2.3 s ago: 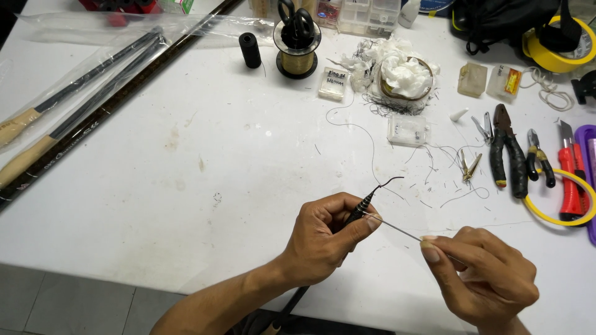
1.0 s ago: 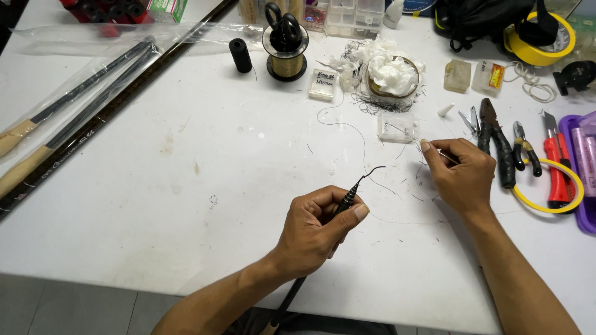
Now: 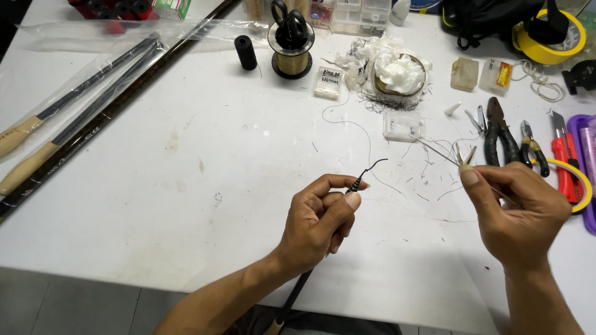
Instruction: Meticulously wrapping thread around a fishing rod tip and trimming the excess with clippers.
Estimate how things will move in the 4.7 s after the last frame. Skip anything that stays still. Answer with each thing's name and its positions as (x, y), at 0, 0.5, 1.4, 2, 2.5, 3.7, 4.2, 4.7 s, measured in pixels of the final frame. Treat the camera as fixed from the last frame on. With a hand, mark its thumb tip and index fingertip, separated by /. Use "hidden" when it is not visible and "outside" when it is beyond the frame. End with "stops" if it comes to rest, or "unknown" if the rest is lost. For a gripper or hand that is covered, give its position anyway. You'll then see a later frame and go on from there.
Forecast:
black telescopic fishing rod: (348, 194) (341, 217) (358, 207) (357, 207) (358, 206) (352, 197) (335, 229) (347, 204)
long thin metal needle: (452, 161) (424, 220) (413, 220) (411, 219) (416, 219) (404, 156) stops
brass-colored nail clippers: (464, 158) (464, 158) (464, 158) (464, 158) (464, 158) hidden (465, 160) (488, 152)
fine gold thread strand: (428, 221) (442, 217) (450, 210) (447, 211) (450, 211) (430, 214) (430, 215) (438, 217)
left hand: (354, 197)/(365, 191) (339, 215)/(361, 186) (369, 219)/(359, 181) (369, 218)/(360, 181) (368, 218)/(358, 180) (359, 205)/(359, 205) (349, 196)/(359, 201) (361, 212)/(365, 196)
right hand: (469, 169)/(472, 171) (448, 232)/(456, 227) (438, 229)/(445, 227) (434, 227)/(440, 225) (440, 227)/(446, 227) (422, 142)/(434, 156) (459, 154)/(471, 162) (494, 148)/(490, 156)

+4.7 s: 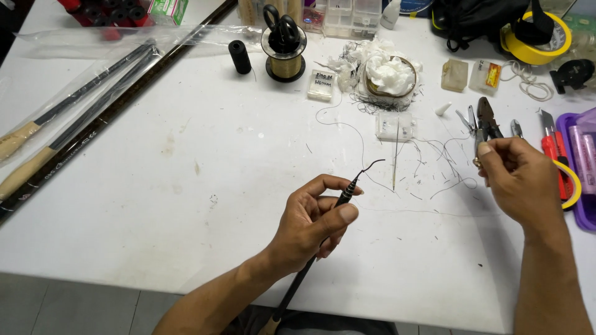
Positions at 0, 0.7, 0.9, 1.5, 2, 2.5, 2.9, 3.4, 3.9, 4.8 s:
black telescopic fishing rod: (340, 203) (350, 214) (350, 214) (354, 219) (355, 220) (356, 220) (349, 218) (346, 215) (343, 213) (360, 231)
brass-colored nail clippers: (479, 151) (418, 227) (402, 225) (392, 228) (393, 230) (392, 229) (471, 167) (466, 171) (461, 174) (461, 174)
fine gold thread strand: (428, 213) (464, 215) (476, 215) (457, 214) (455, 213) (457, 213) (434, 214) (432, 220) (378, 214) (393, 220)
left hand: (353, 210)/(357, 194) (366, 225)/(371, 228) (366, 225)/(371, 229) (368, 234)/(357, 238) (371, 235)/(361, 239) (373, 235)/(363, 240) (370, 232)/(372, 235) (370, 220)/(372, 223) (368, 215)/(368, 217) (377, 229)/(352, 194)
right hand: (485, 146)/(482, 155) (422, 248)/(452, 204) (403, 251)/(437, 232) (392, 254)/(429, 235) (396, 255)/(427, 239) (398, 252)/(427, 236) (468, 171)/(494, 142) (435, 163)/(444, 163) (389, 219)/(372, 213) (398, 226)/(402, 226)

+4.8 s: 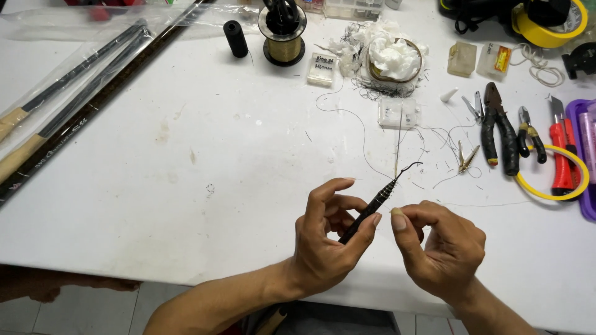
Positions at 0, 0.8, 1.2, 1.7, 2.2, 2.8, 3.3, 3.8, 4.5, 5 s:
black telescopic fishing rod: (359, 221) (359, 220) (350, 228) (354, 228) (357, 232) (361, 225) (375, 216) (371, 212) (373, 204) (372, 205)
fine gold thread strand: (393, 210) (485, 204) (486, 204) (474, 204) stops
left hand: (376, 219)/(351, 183) (374, 219)/(377, 193) (365, 199)/(379, 202) (367, 201)/(379, 212) (371, 205)/(384, 221) (379, 223)/(376, 202) (371, 210)/(371, 207) (364, 208)/(362, 205) stops
right hand: (398, 216)/(402, 216) (399, 215)/(410, 198) (396, 222)/(411, 186) (396, 220)/(387, 199) (395, 220)/(385, 199) (390, 209)/(388, 201) (391, 211)/(391, 204) (404, 221)/(402, 204) (398, 220)/(396, 208) (396, 218)/(395, 208)

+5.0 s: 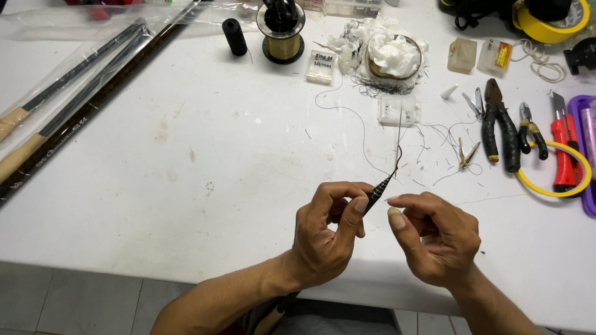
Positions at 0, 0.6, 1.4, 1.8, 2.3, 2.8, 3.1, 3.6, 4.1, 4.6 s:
black telescopic fishing rod: (370, 200) (370, 200) (368, 201) (368, 203) (371, 221) (359, 227) (385, 194) (357, 209) (365, 192) (363, 195)
fine gold thread strand: (475, 201) (388, 201) (383, 205) (383, 208) (387, 212) (385, 206) (386, 199) (401, 203) (406, 199) (408, 199)
left hand: (362, 204)/(361, 197) (363, 202)/(361, 197) (362, 201)/(361, 200) (361, 202)/(360, 199) (369, 207)/(367, 207) (365, 223)/(365, 203) (375, 213)/(377, 196) (370, 210)/(371, 185) (357, 200)/(371, 179) (361, 206)/(372, 187)
right hand: (395, 213)/(393, 203) (394, 209)/(391, 203) (395, 212)/(391, 204) (390, 214)/(387, 205) (389, 217)/(387, 209) (386, 209)/(385, 212) (388, 203)/(387, 209) (413, 204)/(411, 207) (419, 201)/(416, 202) (422, 200)/(418, 203)

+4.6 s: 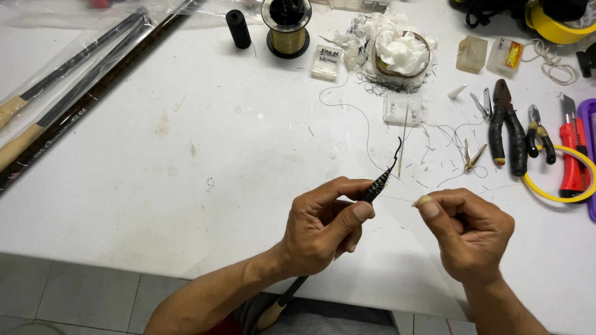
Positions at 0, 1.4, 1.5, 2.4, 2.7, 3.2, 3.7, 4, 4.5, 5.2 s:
black telescopic fishing rod: (367, 197) (371, 199) (371, 197) (366, 195) (354, 211) (378, 205) (371, 211) (370, 209) (374, 208) (369, 210)
fine gold thread strand: (413, 202) (412, 207) (412, 206) (405, 207) (405, 206) (404, 211) (403, 211) (401, 217) (400, 219) (406, 220)
left hand: (365, 208)/(377, 189) (364, 201)/(387, 199) (365, 202)/(386, 196) (362, 200)/(376, 224) (376, 218)/(364, 198) (372, 210)/(391, 216) (382, 221)/(377, 211) (380, 220)/(374, 210) (380, 221)/(376, 212) (381, 221)/(372, 207)
right hand: (427, 203)/(422, 206) (426, 208)/(422, 207) (426, 207)/(422, 207) (418, 208)/(415, 209) (417, 208)/(414, 208) (416, 212)/(414, 212) (416, 213)/(412, 213) (414, 219)/(410, 220) (412, 222)/(409, 220) (420, 223)/(417, 221)

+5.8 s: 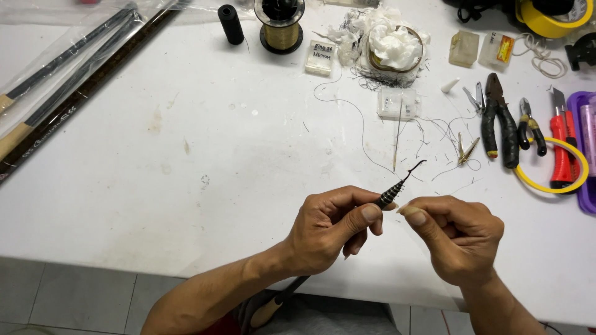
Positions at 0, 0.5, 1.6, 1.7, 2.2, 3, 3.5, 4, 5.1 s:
black telescopic fishing rod: (379, 203) (372, 207) (369, 201) (360, 213) (361, 213) (348, 199) (347, 202) stops
left hand: (372, 209)/(389, 206) (383, 220)/(378, 205) (365, 207)/(385, 211) (381, 224)/(379, 197) (385, 220)/(386, 213) (372, 202)/(369, 204) (370, 203)/(373, 199) (366, 203)/(369, 191) (367, 198)/(369, 200)
right hand: (413, 212)/(409, 211) (411, 213)/(407, 213) (404, 215)/(400, 218) (404, 215)/(398, 216) (400, 216)/(396, 216) (409, 134)/(416, 135) (371, 214)/(362, 173) (362, 207)/(358, 178) (388, 197)/(383, 149)

